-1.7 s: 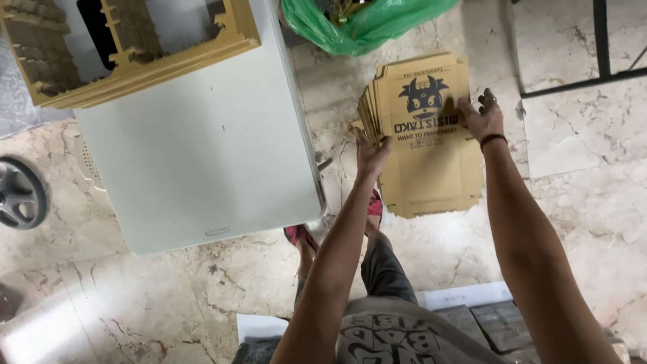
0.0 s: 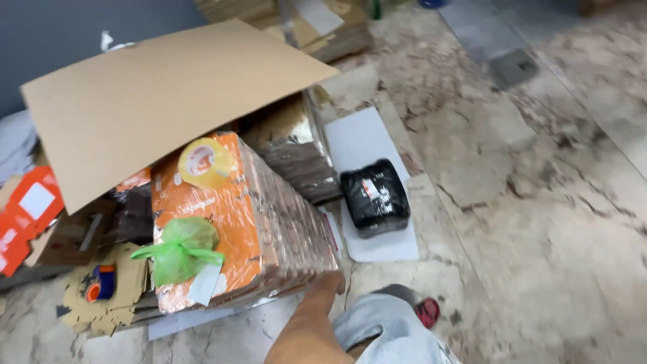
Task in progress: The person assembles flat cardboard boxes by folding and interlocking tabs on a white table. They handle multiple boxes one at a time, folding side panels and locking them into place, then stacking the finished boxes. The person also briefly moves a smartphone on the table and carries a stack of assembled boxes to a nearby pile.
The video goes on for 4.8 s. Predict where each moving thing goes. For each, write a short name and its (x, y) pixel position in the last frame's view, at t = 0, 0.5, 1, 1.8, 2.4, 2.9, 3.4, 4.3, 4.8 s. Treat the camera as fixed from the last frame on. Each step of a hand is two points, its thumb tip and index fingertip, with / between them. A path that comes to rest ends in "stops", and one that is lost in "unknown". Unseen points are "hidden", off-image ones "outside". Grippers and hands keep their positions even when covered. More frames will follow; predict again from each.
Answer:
left hand: (341, 294)/(340, 283) (409, 233)/(403, 236) (410, 101)/(405, 106) (358, 49)/(354, 59) (296, 7)/(293, 15) (218, 0)/(221, 14) outside outside outside

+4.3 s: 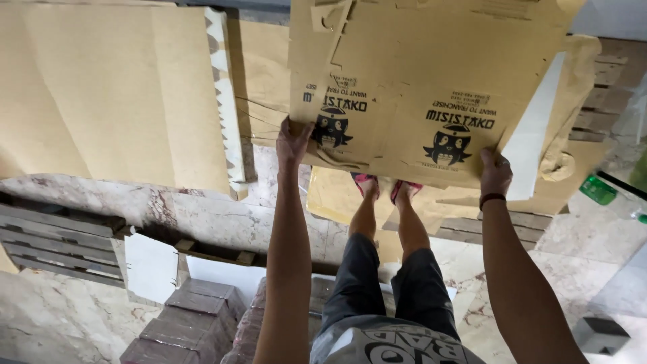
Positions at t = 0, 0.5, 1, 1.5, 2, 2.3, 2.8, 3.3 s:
bundle of wide cardboard sheets with two logos: (417, 79) (416, 83) (406, 84) (400, 86) (386, 114) (383, 115) (392, 116) (387, 132)
left hand: (316, 125)/(291, 117) (317, 124)/(295, 121) (315, 121)/(296, 114) (314, 121)/(291, 116) (295, 119)/(278, 106) (296, 113)/(281, 92) (314, 80)/(295, 74) (300, 109)/(296, 110)
right hand: (483, 149)/(497, 154) (477, 140)/(492, 152) (475, 146)/(492, 160) (478, 132)/(488, 145) (434, 181)/(437, 197) (420, 182)/(429, 197) (445, 172)/(439, 169) (442, 182)/(430, 188)

